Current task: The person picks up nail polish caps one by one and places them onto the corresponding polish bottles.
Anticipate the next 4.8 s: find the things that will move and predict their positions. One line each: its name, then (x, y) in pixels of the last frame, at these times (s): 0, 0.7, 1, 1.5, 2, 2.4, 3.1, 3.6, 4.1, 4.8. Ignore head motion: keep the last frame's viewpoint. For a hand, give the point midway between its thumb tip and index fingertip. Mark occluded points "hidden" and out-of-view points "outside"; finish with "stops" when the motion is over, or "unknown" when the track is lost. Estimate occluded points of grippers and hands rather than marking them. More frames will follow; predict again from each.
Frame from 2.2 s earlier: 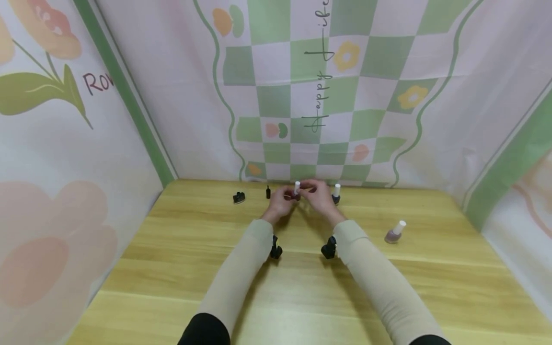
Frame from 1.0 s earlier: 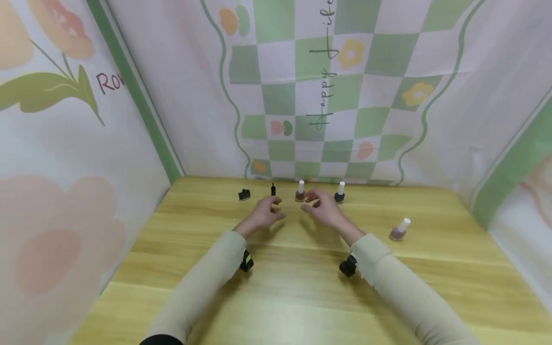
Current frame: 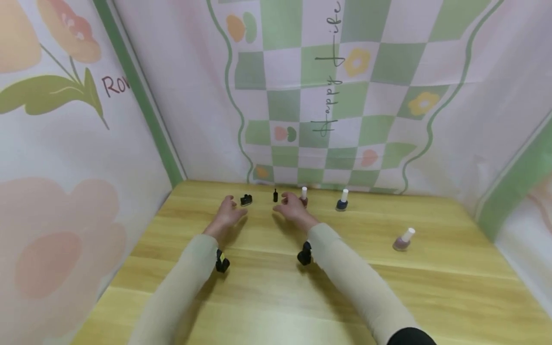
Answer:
black nail polish bottle: (247, 200) (246, 199) (246, 200) (247, 202) (257, 210) (271, 219) (282, 222) (283, 223) stops
black nail polish cap with brush: (275, 196) (275, 195) (276, 195) (274, 202) (284, 210) (295, 211) (306, 211) (307, 211) stops
left hand: (250, 202) (257, 201) (258, 201) (261, 205) (270, 215) (284, 222) (296, 226) (298, 227) stops
right hand: (290, 201) (287, 196) (285, 196) (284, 206) (293, 214) (305, 213) (319, 210) stops

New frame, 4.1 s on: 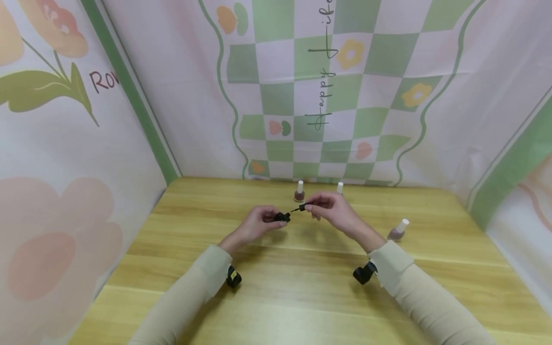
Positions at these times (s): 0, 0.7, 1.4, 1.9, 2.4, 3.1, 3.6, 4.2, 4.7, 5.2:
black nail polish cap with brush: (303, 207) (302, 209) (300, 211) (298, 213) (296, 216) (296, 218) stops
right hand: (318, 206) (316, 207) (314, 210) (312, 211) (310, 213) (307, 216) (313, 218) (310, 217) (314, 220) (312, 221)

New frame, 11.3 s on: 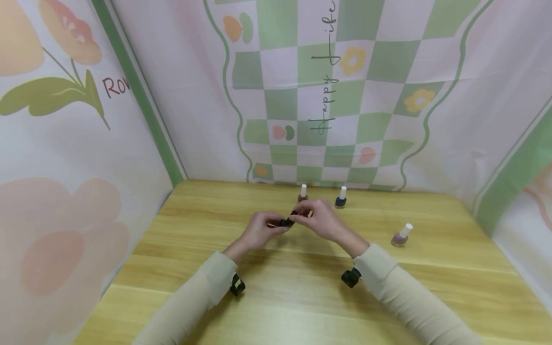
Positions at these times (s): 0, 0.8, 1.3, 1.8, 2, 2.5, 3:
black nail polish bottle: (285, 223) (280, 221) (273, 215) (267, 212) (266, 212) (264, 213) (264, 217)
black nail polish cap with brush: (292, 216) (284, 212) (277, 207) (269, 203) (268, 203) (266, 206) (265, 208)
left hand: (300, 226) (294, 222) (286, 216) (279, 212) (277, 212) (276, 214) (275, 217)
right hand: (302, 216) (295, 214) (288, 207) (281, 203) (279, 203) (277, 206) (277, 208)

